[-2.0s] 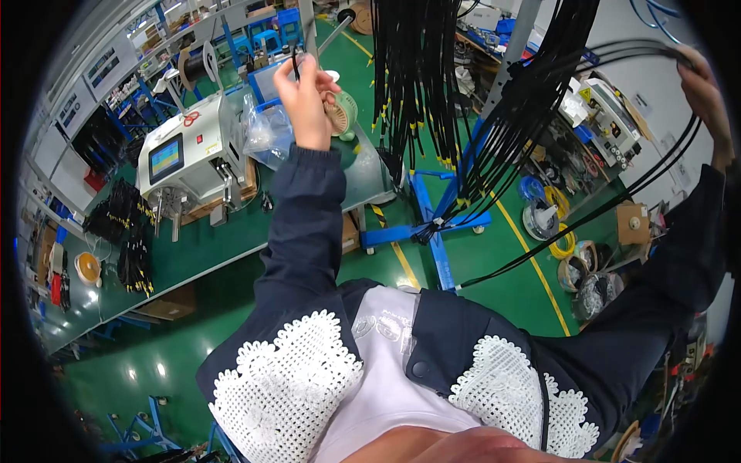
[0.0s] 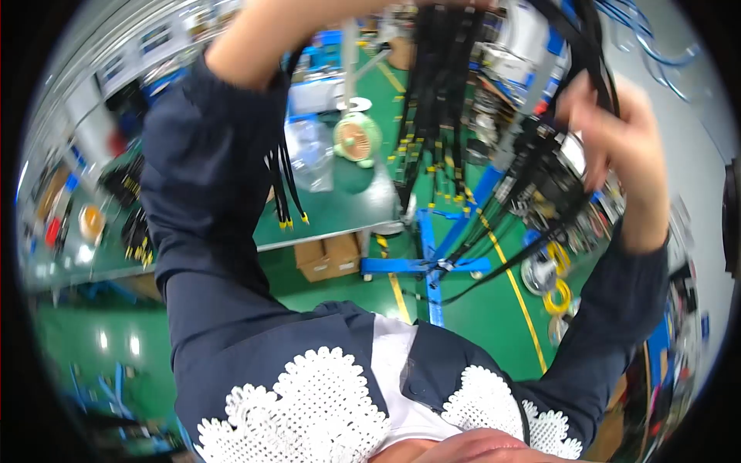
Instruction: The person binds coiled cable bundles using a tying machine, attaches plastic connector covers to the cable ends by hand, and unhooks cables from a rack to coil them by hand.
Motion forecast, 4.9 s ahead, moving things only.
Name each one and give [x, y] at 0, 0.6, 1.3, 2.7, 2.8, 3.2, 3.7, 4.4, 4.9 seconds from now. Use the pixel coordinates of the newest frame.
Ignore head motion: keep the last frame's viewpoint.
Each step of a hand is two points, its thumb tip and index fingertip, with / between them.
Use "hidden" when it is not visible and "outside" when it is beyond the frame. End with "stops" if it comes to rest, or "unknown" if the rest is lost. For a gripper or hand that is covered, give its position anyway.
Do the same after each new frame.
bundle of black cables with yellow tips: [567, 29] [245, 271] [245, 246] [190, 209] [187, 203] [194, 183] [175, 212] [178, 249] [215, 220]
left hand: outside [144, 221]/[132, 226] [192, 287]/[191, 286] [156, 254]/[150, 257] [154, 255]/[150, 259] [169, 259]/[157, 260] [166, 236]/[176, 239] [123, 292]/[118, 292] [151, 250]/[145, 254]
right hand: [572, 115]/[570, 113] [370, 330]/[370, 329] [296, 196]/[294, 190] [261, 171]/[239, 154] [257, 166]/[249, 158] [231, 168]/[238, 175] [194, 239]/[189, 222] [266, 187]/[269, 186] [303, 171]/[309, 178]

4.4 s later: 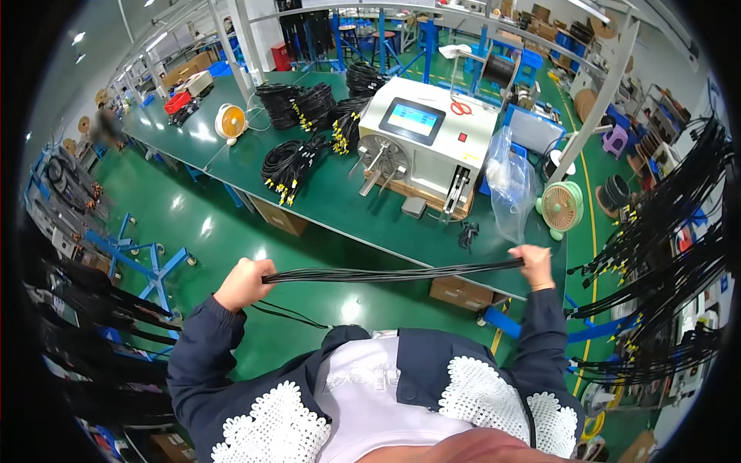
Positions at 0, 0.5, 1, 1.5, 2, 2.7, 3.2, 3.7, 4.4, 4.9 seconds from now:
bundle of black cables with yellow tips: [394, 275] [435, 246] [452, 260] [471, 284] [437, 264] [450, 234] [444, 229] [434, 206] [431, 211] [445, 200]
left hand: [278, 281]/[269, 278] [344, 247]/[334, 249] [401, 248]/[403, 246] [428, 265]/[428, 261] [369, 274]/[364, 271] [283, 235]/[273, 246] [287, 210]/[276, 220] [361, 181]/[347, 182] [387, 172]/[393, 158] [300, 218]/[295, 216]
right hand: [514, 252]/[519, 255] [527, 231]/[527, 240] [509, 238]/[504, 246] [514, 246]/[508, 253] [511, 246]/[506, 251] [591, 192]/[596, 203] [603, 212]/[609, 222] [532, 143]/[536, 139] [471, 156]/[469, 149] [617, 188]/[618, 190]

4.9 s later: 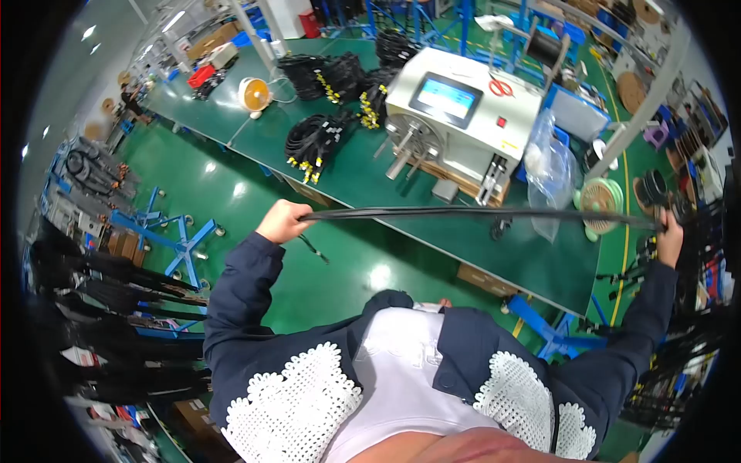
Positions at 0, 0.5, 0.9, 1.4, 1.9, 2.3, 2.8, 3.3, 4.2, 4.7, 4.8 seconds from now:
bundle of black cables with yellow tips: [475, 212] [475, 238] [465, 232] [415, 215] [428, 220] [427, 237] [442, 239] [442, 221] [393, 245] [441, 243] [444, 243]
left hand: [312, 221]/[306, 220] [325, 228]/[304, 229] [437, 202]/[432, 165] [403, 178]/[395, 168] [417, 209]/[409, 208] [420, 245]/[410, 248] [442, 214]/[438, 230] [432, 176]/[428, 198] [369, 194]/[377, 216] [405, 160]/[426, 216] [416, 171]/[433, 222]
right hand: [663, 213]/[664, 215] [651, 223]/[653, 226] [549, 124]/[539, 108] [453, 179]/[450, 165] [438, 188]/[429, 169] [425, 192]/[431, 187] [441, 200]/[444, 195] [449, 166]/[448, 155] [521, 294]/[517, 289] [507, 239]/[494, 234] [496, 232]/[485, 225]

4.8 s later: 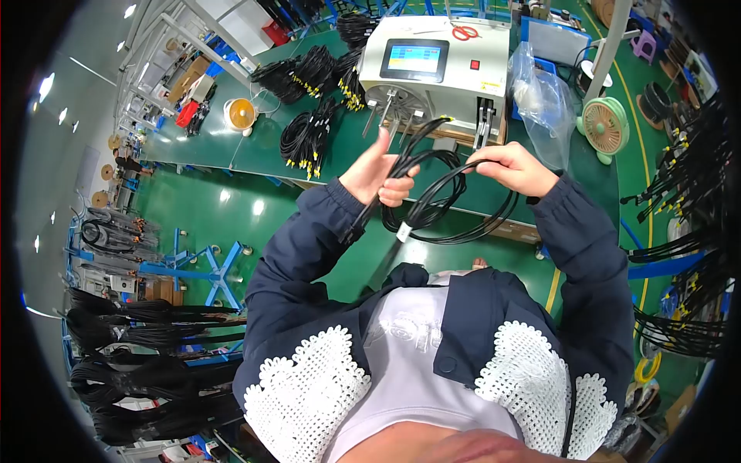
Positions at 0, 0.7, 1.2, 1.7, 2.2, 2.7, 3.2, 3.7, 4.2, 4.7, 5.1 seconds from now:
bundle of black cables with yellow tips: [428, 191] [435, 202] [444, 213] [467, 202] [450, 202] [456, 214] [461, 219] [462, 214] [461, 211] [454, 208] [450, 209]
left hand: [381, 128]/[413, 173] [431, 195]/[420, 195] [438, 209]/[435, 205] [453, 215]/[435, 158] [444, 179]/[437, 177] [429, 184]/[423, 177] [450, 206]/[441, 204] [451, 187]/[447, 183] [444, 181]/[439, 177] [446, 194]/[440, 196] [433, 196]/[428, 190]
right hand: [479, 166]/[467, 162] [445, 182]/[429, 149] [441, 166]/[441, 153] [469, 157]/[470, 155] [465, 156]/[445, 133] [453, 191]/[459, 184] [472, 186]/[468, 173] [470, 174]/[468, 164] [462, 182]/[461, 174] [475, 182]/[469, 168] [465, 198]/[460, 181]

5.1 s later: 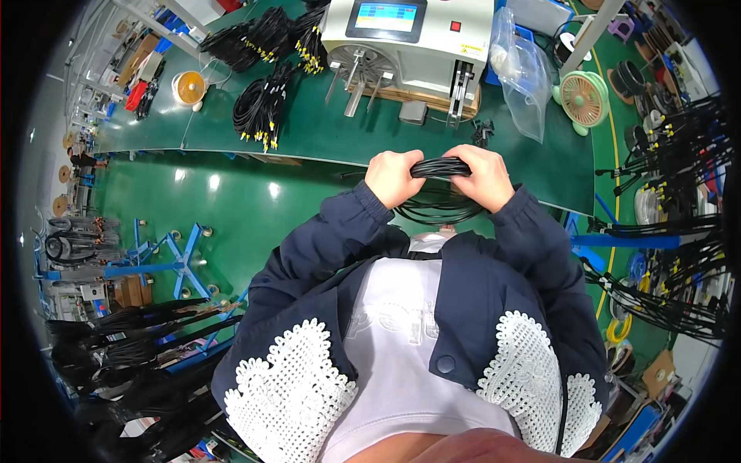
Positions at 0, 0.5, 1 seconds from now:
bundle of black cables with yellow tips: [440, 189] [427, 219] [437, 208]
left hand: [419, 173]/[413, 167] [401, 189]/[391, 189] [416, 193]/[404, 198]
right hand: [456, 176]/[452, 157] [450, 211]/[448, 198] [448, 226]/[452, 218]

